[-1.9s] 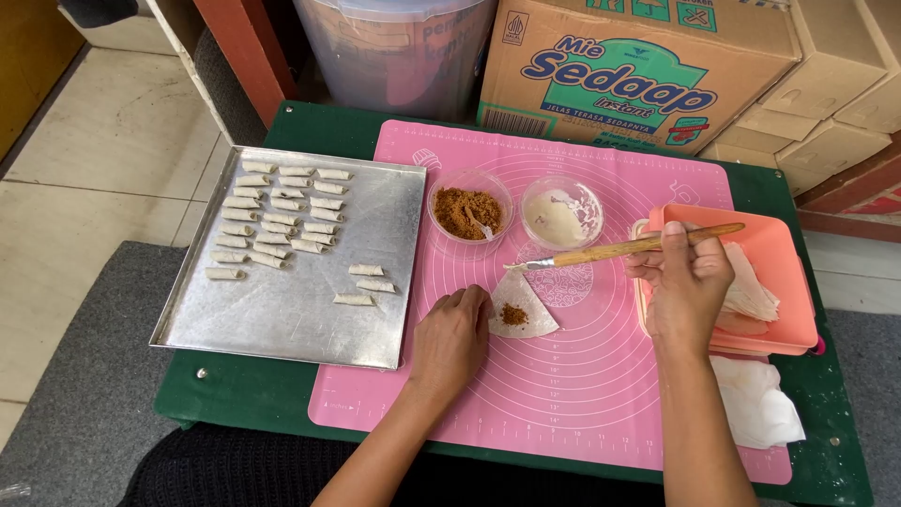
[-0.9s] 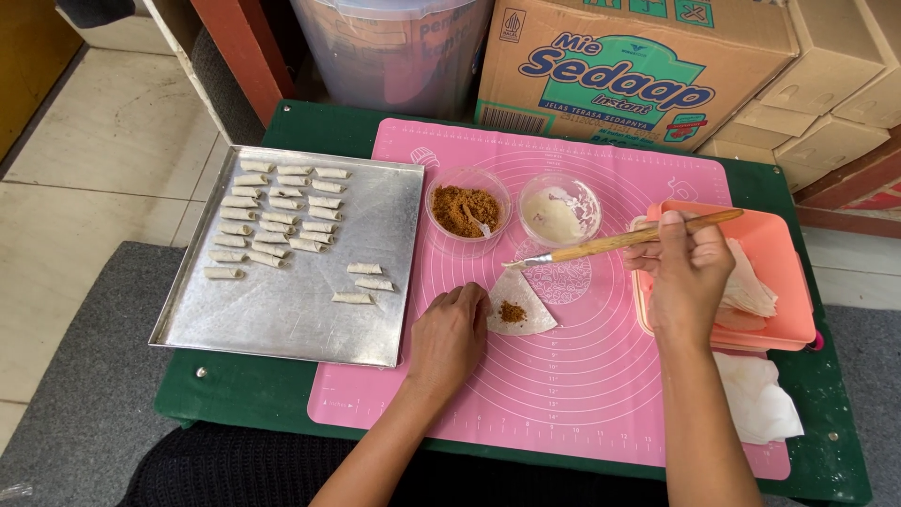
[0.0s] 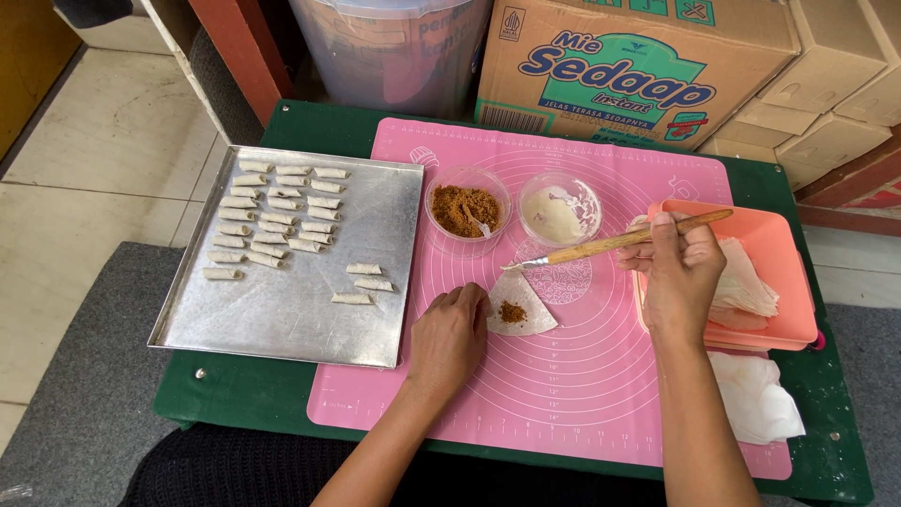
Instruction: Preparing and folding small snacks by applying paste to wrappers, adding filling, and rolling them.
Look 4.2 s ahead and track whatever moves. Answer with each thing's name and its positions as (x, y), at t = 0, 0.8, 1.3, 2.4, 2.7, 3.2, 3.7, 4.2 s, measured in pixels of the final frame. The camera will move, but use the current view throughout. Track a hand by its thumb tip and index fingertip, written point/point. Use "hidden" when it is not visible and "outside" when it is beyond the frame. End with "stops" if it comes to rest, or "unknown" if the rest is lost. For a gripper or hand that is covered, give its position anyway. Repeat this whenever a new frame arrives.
wooden-handled brush: (619, 241) (686, 218) (651, 212) (646, 219) stops
left hand: (482, 303)/(475, 309) (482, 303)/(475, 309) (484, 303)/(476, 309) (476, 324)/(463, 317) (488, 319)/(478, 322) (514, 315)/(501, 320) (504, 321)/(510, 314) (502, 323)/(509, 314)
right hand: (663, 213)/(651, 210) (742, 203)/(737, 202) (706, 204)/(698, 208) (535, 347)/(530, 335) (537, 342)/(531, 332) (539, 341)/(533, 333) (546, 323)/(559, 325) (520, 326)/(523, 323)

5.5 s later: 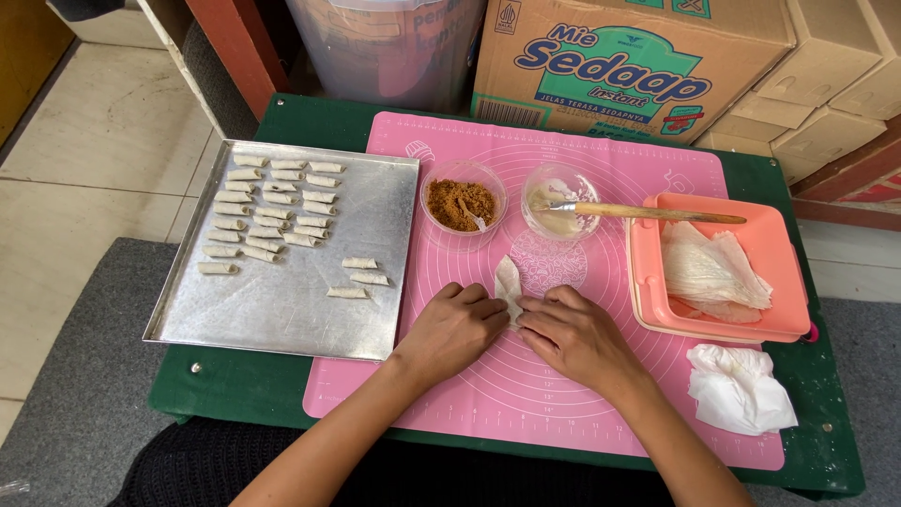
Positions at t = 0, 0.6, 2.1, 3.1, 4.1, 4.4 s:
thin triangular pastry wrapper: (508, 293) (508, 288) (509, 280) stops
left hand: (496, 324)/(496, 324) (502, 321)/(497, 317) (505, 310)/(497, 313) (499, 303)/(499, 299) (497, 292)/(498, 287) (500, 288)/(498, 289)
right hand: (521, 327)/(516, 324) (517, 319)/(516, 315) (518, 309)/(517, 312) (519, 306)/(516, 305) (520, 292)/(518, 293) (515, 295)/(516, 292)

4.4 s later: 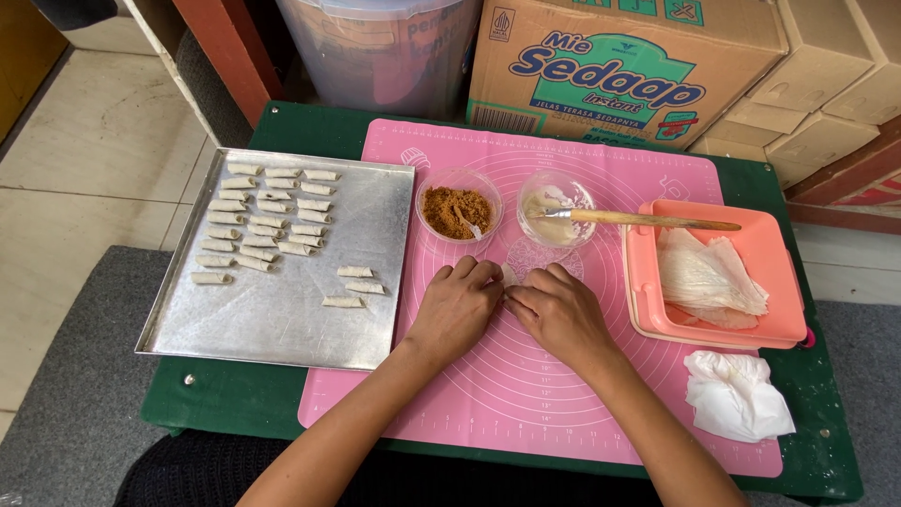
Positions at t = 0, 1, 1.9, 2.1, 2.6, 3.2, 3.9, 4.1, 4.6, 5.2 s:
thin triangular pastry wrapper: (507, 282) (504, 281) (503, 279) (504, 280) (504, 283) (506, 282) (341, 322) stops
thin triangular pastry wrapper: hidden hidden hidden hidden hidden hidden hidden hidden (699, 268) (728, 278)
left hand: (496, 296)/(494, 296) (495, 297)/(494, 295) (492, 284)/(492, 284) (488, 283)/(491, 286) (486, 286)/(493, 293) (487, 284)/(491, 284) (327, 335)/(334, 325) (359, 333)/(369, 313) (654, 291)/(674, 289) (677, 274)/(690, 265)
right hand: (511, 303)/(512, 300) (513, 301)/(517, 302) (511, 288)/(509, 285) (510, 290)/(509, 285) (515, 290)/(512, 289) (514, 292)/(512, 285) (356, 339)/(361, 330) (402, 323)/(399, 306) (709, 268)/(708, 265) (754, 271)/(746, 262)

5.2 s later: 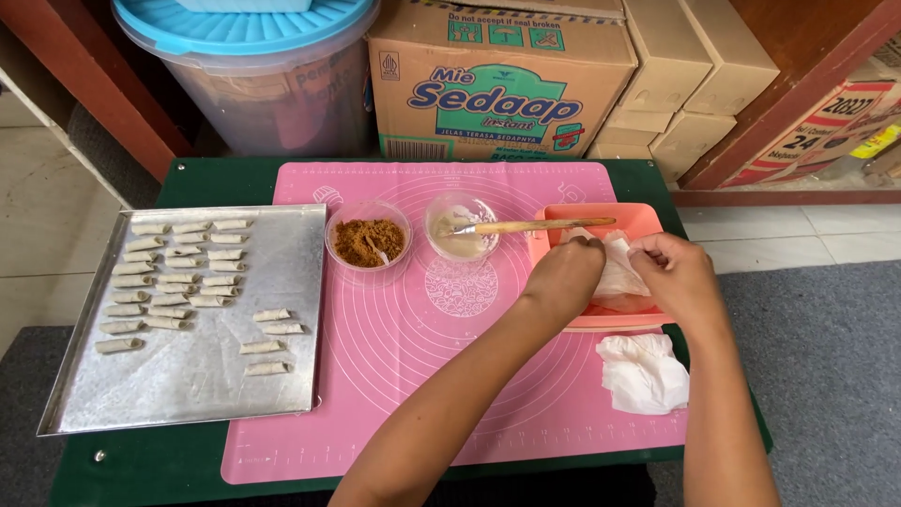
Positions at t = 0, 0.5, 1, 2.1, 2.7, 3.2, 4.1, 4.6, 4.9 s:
thin triangular pastry wrapper: (618, 268) (568, 283) (470, 297) (410, 331) stops
small clear plastic spoon: (380, 253) (380, 253) (380, 253) (380, 253) (368, 246) (372, 254) (436, 291) (462, 314) (464, 311)
left hand: (576, 270)/(586, 260) (538, 288)/(539, 276) (453, 351)/(459, 340) (362, 300)/(361, 281) (332, 273)/(327, 252) (335, 273)/(331, 251) (407, 357)/(412, 348) (405, 361)/(404, 343) (398, 354)/(409, 339)
right hand: (635, 258)/(628, 251) (590, 270)/(581, 261) (476, 279)/(460, 289) (377, 276)/(389, 263) (372, 250)/(377, 256) (378, 257)/(375, 263) (453, 289)/(456, 304) (481, 311)/(480, 317) (484, 311)/(481, 315)

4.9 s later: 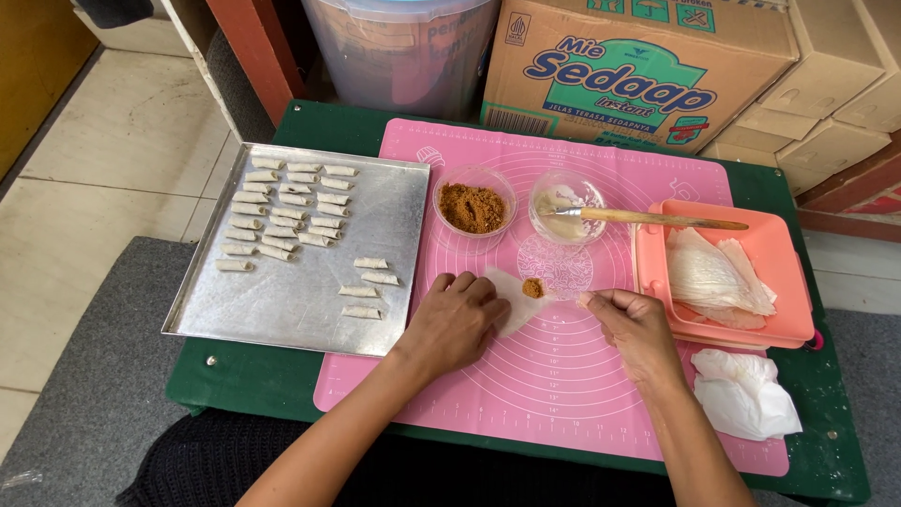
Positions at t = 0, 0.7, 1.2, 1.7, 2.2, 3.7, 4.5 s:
wooden-handled brush: (645, 217) (645, 217) (645, 217) (645, 217) (645, 217) (650, 219) (689, 200)
thin triangular pastry wrapper: (512, 300) (506, 295) (506, 297) (507, 299) (507, 298) hidden (533, 321)
small clear plastic spoon: (559, 294) (546, 298) (535, 297) (531, 311) (531, 312) (490, 225) (490, 225)
left hand: (490, 324)/(500, 311) (483, 343)/(492, 323) (483, 343)/(493, 325) (484, 345)/(494, 326) (483, 346)/(494, 328) (518, 291)/(556, 237) (512, 280)/(544, 243)
right hand: (585, 297)/(580, 301) (568, 295)/(562, 301) (557, 304)/(552, 309) (557, 318)/(551, 314) (557, 317)/(551, 314) (715, 199)/(740, 196) (724, 182)/(718, 190)

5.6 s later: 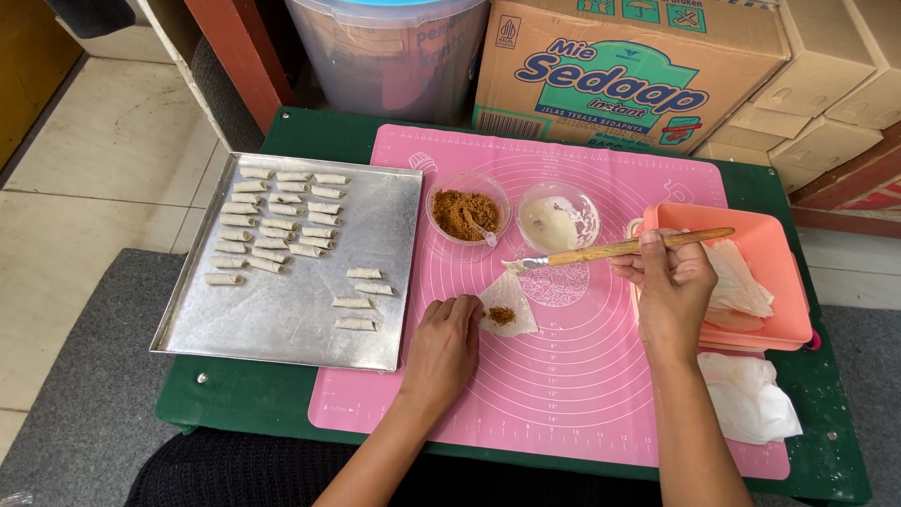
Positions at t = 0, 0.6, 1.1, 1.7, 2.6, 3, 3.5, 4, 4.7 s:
wooden-handled brush: (622, 248) (621, 248) (632, 247) (613, 257) (635, 250) (650, 245) (648, 213) (649, 225) (642, 227)
right hand: (652, 234)/(649, 235) (652, 234)/(651, 234) (667, 231)/(667, 233) (648, 243)/(645, 245) (668, 233)/(659, 234) (694, 232)/(685, 233) (675, 201)/(682, 199) (741, 212)/(745, 224) (604, 301)/(598, 295)

